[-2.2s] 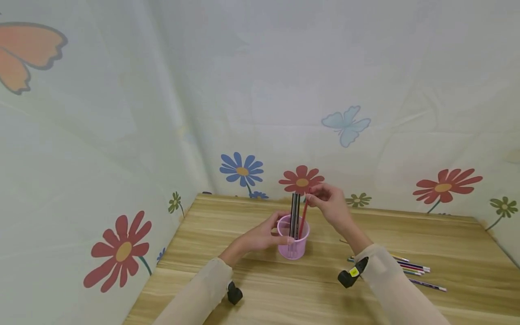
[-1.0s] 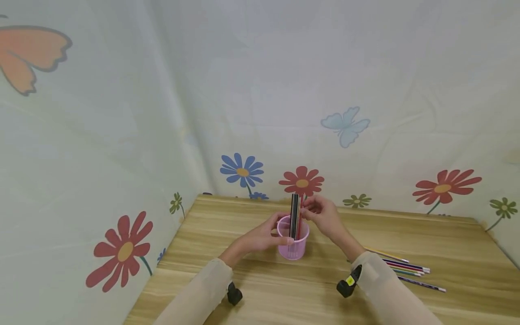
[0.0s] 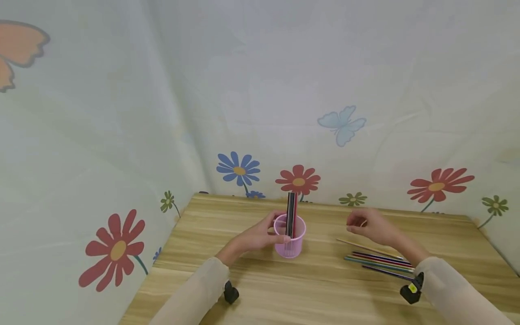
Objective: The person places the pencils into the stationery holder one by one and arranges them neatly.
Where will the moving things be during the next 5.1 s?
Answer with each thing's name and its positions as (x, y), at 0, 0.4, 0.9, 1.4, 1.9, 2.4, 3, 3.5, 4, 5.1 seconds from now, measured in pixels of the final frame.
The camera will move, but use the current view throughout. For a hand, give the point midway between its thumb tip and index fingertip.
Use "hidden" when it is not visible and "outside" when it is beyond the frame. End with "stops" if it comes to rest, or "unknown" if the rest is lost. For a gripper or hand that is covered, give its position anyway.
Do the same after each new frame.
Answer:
light wood-colored pencil: (368, 248) (368, 248) (368, 247) (368, 247) (369, 246) (368, 246) (368, 246) (364, 241) (351, 224) (312, 199)
right hand: (339, 226) (344, 235) (333, 239) (334, 239) (334, 239) (333, 239) (333, 238) (333, 229) (324, 202) (315, 173)

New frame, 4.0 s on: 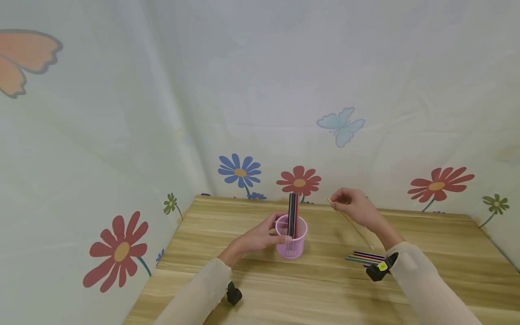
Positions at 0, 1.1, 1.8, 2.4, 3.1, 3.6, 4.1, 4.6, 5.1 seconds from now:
light wood-colored pencil: (351, 224) (312, 199) (304, 211) (301, 217) stops
right hand: (324, 202) (315, 174) (302, 188) (299, 195) (301, 207) (330, 221) (351, 241) (352, 248) (353, 249)

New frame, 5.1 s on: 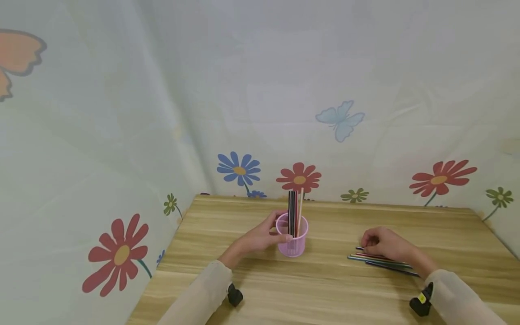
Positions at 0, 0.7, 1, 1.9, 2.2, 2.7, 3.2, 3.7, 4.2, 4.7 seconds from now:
dark blue pencil: (391, 255) (390, 253) (390, 253) (385, 250) (379, 242) (344, 221) (316, 205) (310, 196) (305, 210) (305, 212)
right hand: (355, 246) (354, 247) (355, 247) (353, 239) (346, 226) (326, 200) (310, 181) (309, 173) (303, 188) (303, 192)

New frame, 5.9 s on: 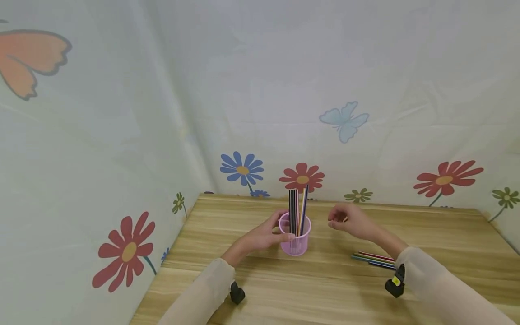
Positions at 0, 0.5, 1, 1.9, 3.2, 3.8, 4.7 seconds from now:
right hand: (323, 221) (348, 239) (354, 249) (352, 249) (355, 246) (354, 247) (352, 227)

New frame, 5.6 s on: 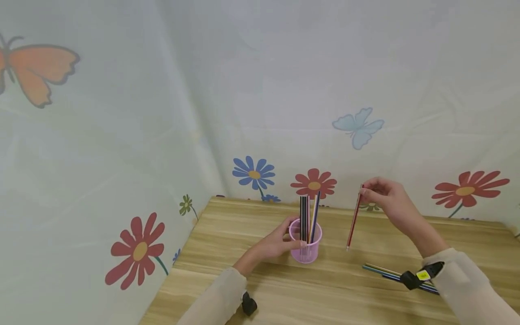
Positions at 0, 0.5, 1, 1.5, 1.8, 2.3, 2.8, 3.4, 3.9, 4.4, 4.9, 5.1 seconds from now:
red striped pencil: (355, 218) (333, 205) (324, 212) (322, 216) (322, 215) (319, 218) stops
right hand: (353, 190) (338, 179) (325, 187) (321, 192) (322, 190) (317, 196) (315, 202) (344, 225) (363, 249) (364, 260) stops

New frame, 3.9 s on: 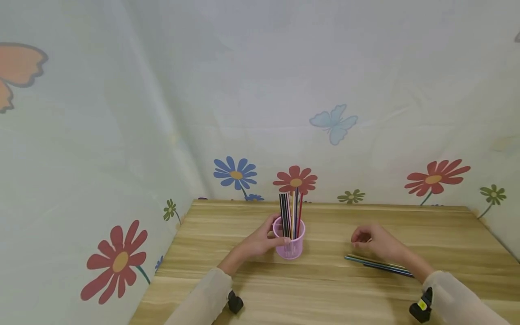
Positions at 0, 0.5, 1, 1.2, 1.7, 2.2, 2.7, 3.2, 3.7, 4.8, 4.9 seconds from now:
yellow pencil: (381, 264) (381, 264) (380, 264) (380, 264) (381, 262) (381, 262) (379, 259) (361, 243) (326, 208) (294, 215) (295, 215)
right hand: (344, 241) (346, 251) (346, 252) (346, 252) (346, 252) (346, 252) (346, 248) (335, 219) (319, 188) (293, 194) (293, 195)

